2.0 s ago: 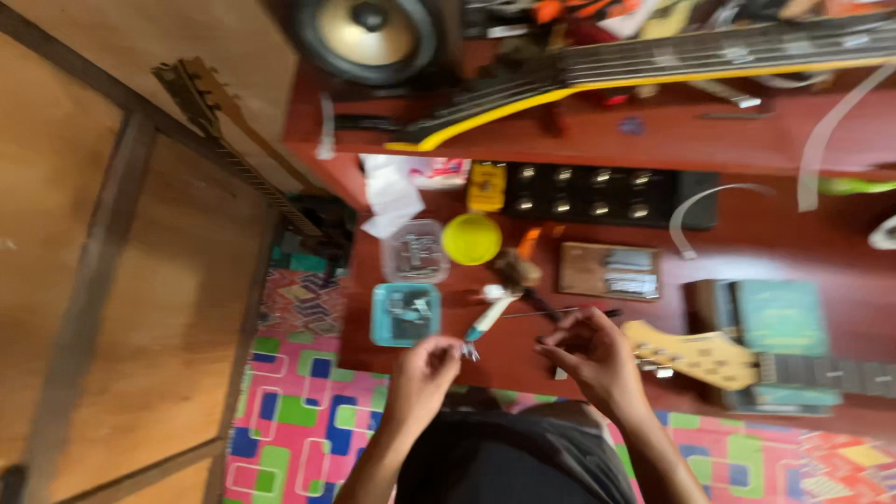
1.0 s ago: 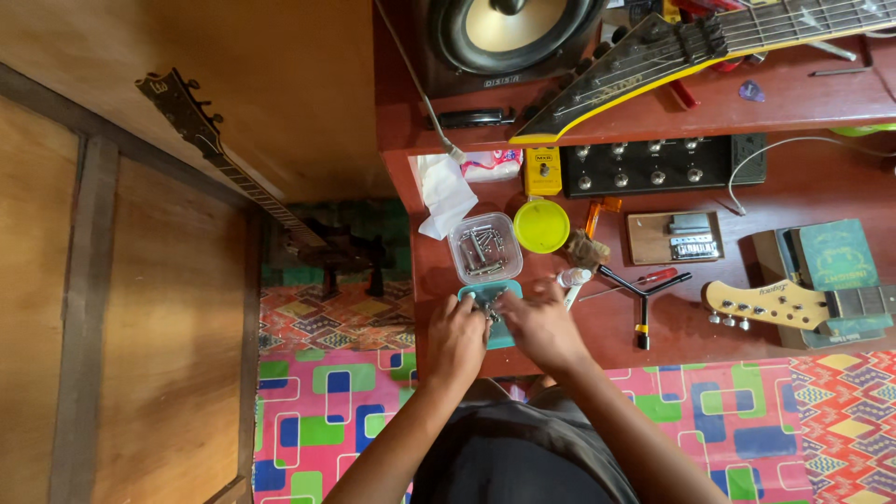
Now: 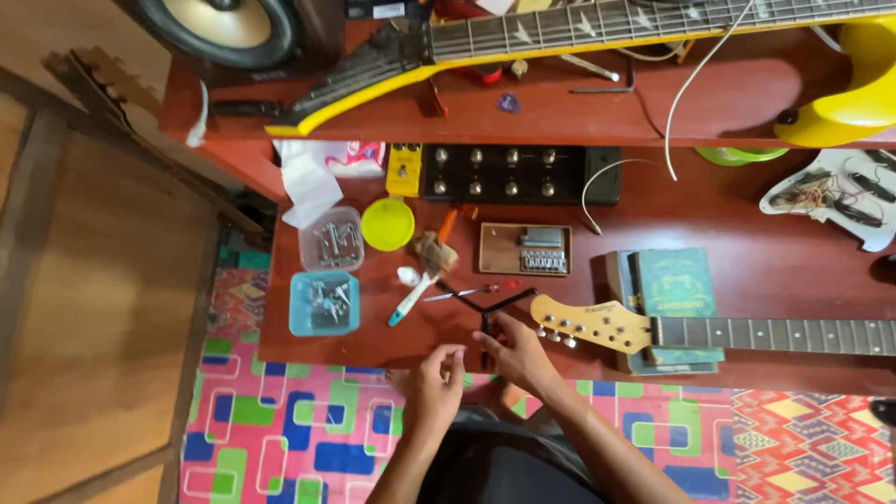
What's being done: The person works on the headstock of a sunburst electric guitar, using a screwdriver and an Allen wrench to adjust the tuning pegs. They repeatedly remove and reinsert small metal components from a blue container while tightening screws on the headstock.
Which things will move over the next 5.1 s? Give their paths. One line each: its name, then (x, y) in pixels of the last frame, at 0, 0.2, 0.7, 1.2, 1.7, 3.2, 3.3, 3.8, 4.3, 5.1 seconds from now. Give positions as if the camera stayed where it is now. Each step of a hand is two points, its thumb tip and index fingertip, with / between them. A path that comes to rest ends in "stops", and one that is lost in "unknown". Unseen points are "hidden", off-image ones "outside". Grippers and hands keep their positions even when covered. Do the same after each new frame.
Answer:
black Y-shaped socket wrench: (484, 312) (564, 312) (616, 322) (617, 326) (607, 325) (638, 331) (633, 327) (629, 337) (639, 358) (591, 338)
left hand: (459, 355)/(465, 349) (486, 353)/(491, 352) (593, 316)/(593, 295) (571, 291)/(571, 306) (569, 318)/(559, 328) (612, 352)/(622, 288) (630, 367)/(624, 303) (631, 314)/(648, 301) (653, 277)/(650, 306) (586, 279)/(588, 319)
right hand: (473, 335)/(492, 342) (549, 322)/(543, 333) (587, 329)/(595, 337) (577, 324)/(584, 315) (670, 300)/(635, 314) (654, 283)/(649, 274) (635, 268)/(635, 259) (652, 308)/(655, 303) (603, 370)/(623, 342) (638, 363)/(619, 335)

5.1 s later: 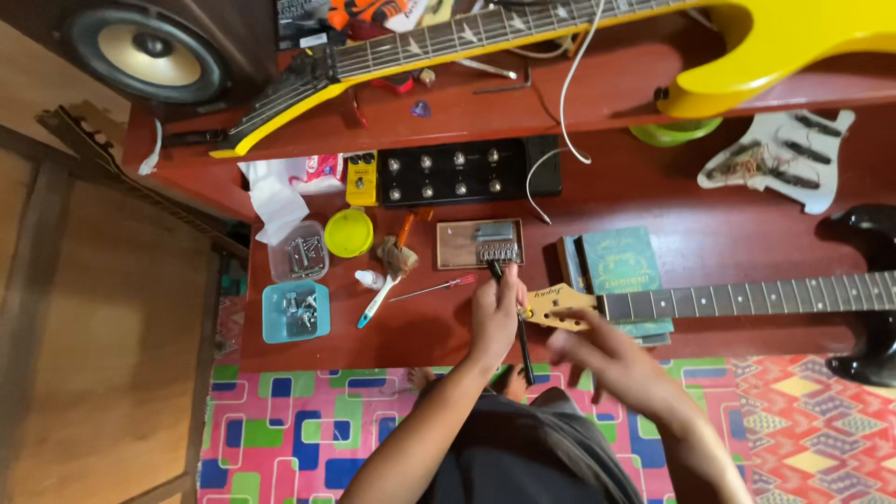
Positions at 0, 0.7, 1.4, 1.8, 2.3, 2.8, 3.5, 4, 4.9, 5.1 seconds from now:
black Y-shaped socket wrench: (519, 322) (550, 311) (551, 310) (505, 289) (430, 324) (440, 305) stops
thin red-handled screwdriver: (434, 288) (434, 288) (434, 288) (434, 288) (450, 285) (466, 274) (474, 274) stops
left hand: (511, 268)/(520, 305) (533, 324)/(544, 294) (530, 272)/(544, 280) (515, 288)/(525, 289) (439, 326)/(445, 316) (448, 309)/(444, 312) (451, 307)/(439, 307) (519, 323)/(522, 308) (530, 321)/(529, 313) (525, 320)/(530, 314)
right hand: (554, 338)/(548, 318) (557, 254)/(554, 264) (565, 331)/(564, 316) (544, 278)/(535, 252) (531, 323)/(533, 320) (542, 308)/(533, 287) (518, 282)/(544, 301) (546, 354)/(542, 358) (517, 334)/(517, 332) (523, 331)/(522, 329)

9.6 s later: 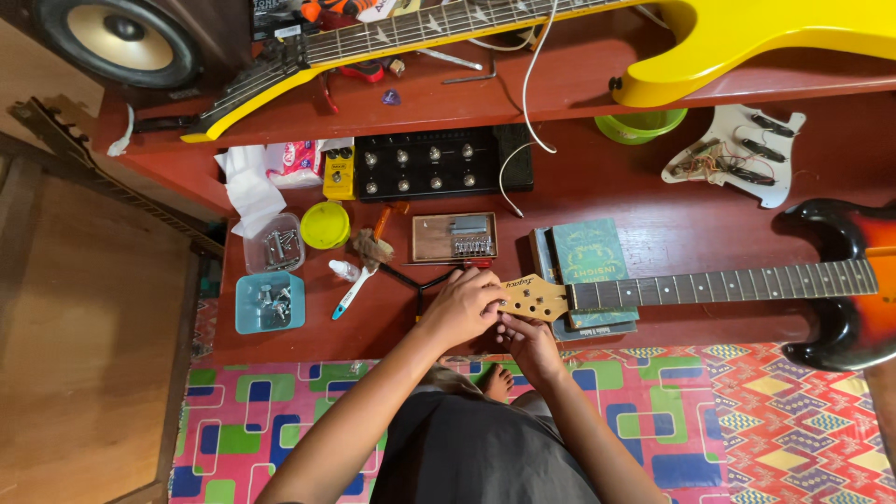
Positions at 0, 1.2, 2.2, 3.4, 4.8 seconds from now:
left hand: (494, 308)/(500, 301) (503, 305)/(497, 301) (506, 312)/(504, 301) (509, 301)/(498, 300) (493, 285)/(499, 279)

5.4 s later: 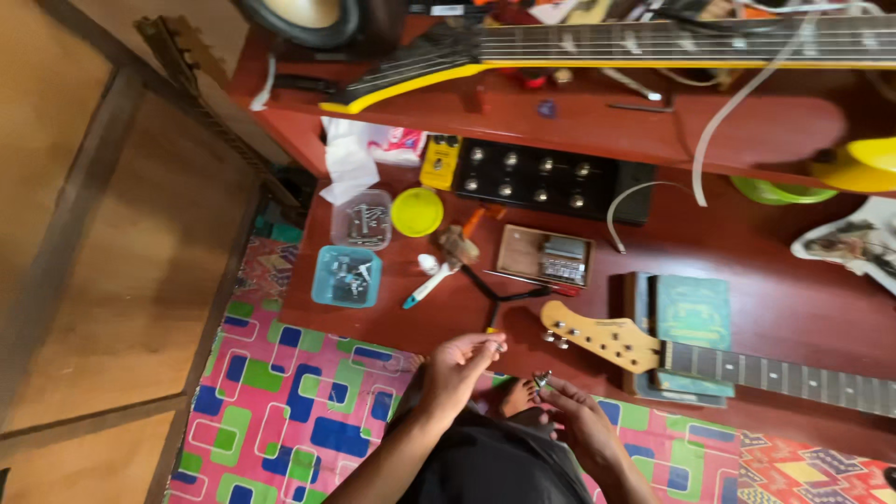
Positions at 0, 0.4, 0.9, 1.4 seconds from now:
chrome tuning peg: (539, 382) (397, 295) (349, 261) (316, 266)
left hand: (494, 345)/(501, 335) (334, 277)/(341, 263) (328, 257)/(338, 253) (327, 262)/(338, 253)
right hand: (538, 395)/(532, 382) (381, 295)/(387, 294) (354, 268)/(352, 264) (319, 265)/(315, 260)

